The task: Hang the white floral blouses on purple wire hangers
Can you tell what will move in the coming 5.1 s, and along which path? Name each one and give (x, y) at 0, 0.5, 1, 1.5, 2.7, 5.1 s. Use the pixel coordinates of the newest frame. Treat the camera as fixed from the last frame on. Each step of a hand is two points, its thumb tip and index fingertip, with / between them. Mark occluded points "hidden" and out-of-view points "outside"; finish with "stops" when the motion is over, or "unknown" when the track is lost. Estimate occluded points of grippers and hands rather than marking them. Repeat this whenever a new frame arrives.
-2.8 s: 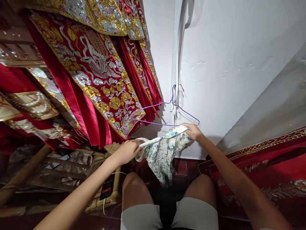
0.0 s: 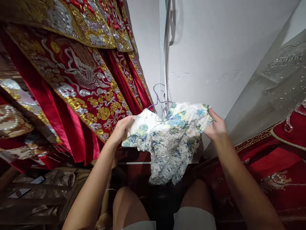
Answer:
white floral blouse: (168, 139) (130, 184) (163, 149) (162, 150) (158, 145) (170, 157)
purple wire hanger: (162, 110) (130, 150) (179, 120) (165, 124) stops
left hand: (134, 118)/(138, 120) (139, 116)/(150, 126) unknown
right hand: (207, 109)/(196, 110) (161, 164)/(154, 138) (189, 135)/(189, 118) (175, 159)/(175, 153) (169, 170)/(170, 180) (170, 159)/(170, 169)

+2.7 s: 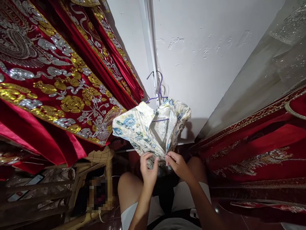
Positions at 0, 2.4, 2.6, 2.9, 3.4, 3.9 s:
white floral blouse: (153, 133) (166, 144) (171, 164) (164, 162) (153, 150) (164, 140)
left hand: (155, 156)/(150, 155) (145, 141)/(147, 145) (173, 156)/(172, 156) (155, 149)/(157, 146) (132, 158)/(125, 162) (142, 120)/(139, 124)
right hand: (166, 156)/(168, 164) (166, 146)/(167, 155) (166, 135)/(161, 149) (158, 151)/(156, 150) (169, 121)/(163, 120) (188, 127)/(185, 129)

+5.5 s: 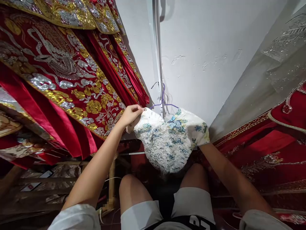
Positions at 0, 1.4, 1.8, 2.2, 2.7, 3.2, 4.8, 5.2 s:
white floral blouse: (168, 138) hidden (152, 145) (152, 140) (155, 139) (164, 129) (161, 126) (166, 139)
right hand: (192, 119)/(188, 120) (185, 164)/(171, 161) (179, 159)/(171, 161) (167, 154)/(167, 159) (167, 152)/(169, 161) (164, 149)/(167, 158) (161, 142)/(163, 149) (169, 154)/(173, 162)

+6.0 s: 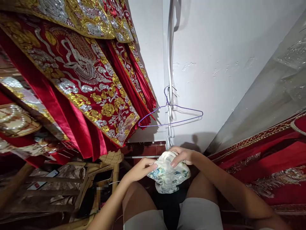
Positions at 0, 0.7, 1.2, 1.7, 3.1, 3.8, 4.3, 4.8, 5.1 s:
white floral blouse: (168, 171) (166, 153) (172, 151) (172, 152) (165, 155) (171, 143) (179, 145) (179, 144) (179, 134)
purple wire hanger: (170, 115) (170, 115) (170, 115) (170, 115) (170, 115) (170, 115) (170, 118) (171, 118) (167, 108)
left hand: (158, 164)/(155, 173) (140, 147)/(144, 146) (139, 141)/(141, 139) (142, 126)/(143, 126) (134, 131)/(134, 133) (150, 115)/(150, 114) (146, 115)/(141, 124) (153, 118)/(148, 124) (151, 114)/(147, 117)
right hand: (171, 165)/(169, 161) (184, 127)/(180, 126) (183, 132)/(179, 128) (182, 132)/(180, 132) (182, 138)/(182, 138) (204, 123)/(204, 124) unknown

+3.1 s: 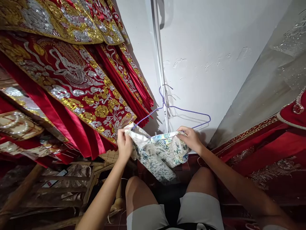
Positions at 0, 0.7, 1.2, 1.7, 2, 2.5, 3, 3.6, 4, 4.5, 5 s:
white floral blouse: (159, 152) (164, 140) (173, 142) (173, 141) (171, 131) (134, 179) (162, 134) (161, 141) (161, 140) (164, 133) (169, 135)
purple wire hanger: (168, 119) (168, 119) (162, 116) (163, 116) (154, 106) (129, 146) (167, 106) (163, 115) stops
left hand: (128, 131)/(129, 133) (142, 115)/(144, 114) (139, 114)/(136, 124) (147, 117)/(143, 123) (144, 113)/(141, 117) (150, 113)/(159, 126) (142, 142)/(149, 139) (159, 158)/(157, 151) (159, 160)/(155, 152) (168, 162)/(164, 158) (175, 160)/(174, 165)
right hand: (176, 134)/(176, 135) (196, 119)/(197, 120) unknown

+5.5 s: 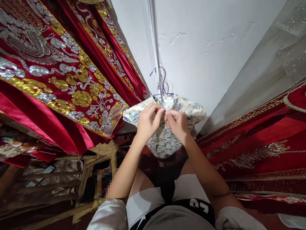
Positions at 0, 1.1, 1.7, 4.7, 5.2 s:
white floral blouse: (164, 128) (167, 152) (163, 142) hidden hidden
left hand: (165, 108)/(166, 110) (163, 143)/(164, 148) (144, 154)/(146, 157) unknown
right hand: (165, 114)/(165, 123) (169, 129)/(157, 142) (170, 109)/(166, 105) (179, 155)/(163, 140) (173, 155)/(163, 152)

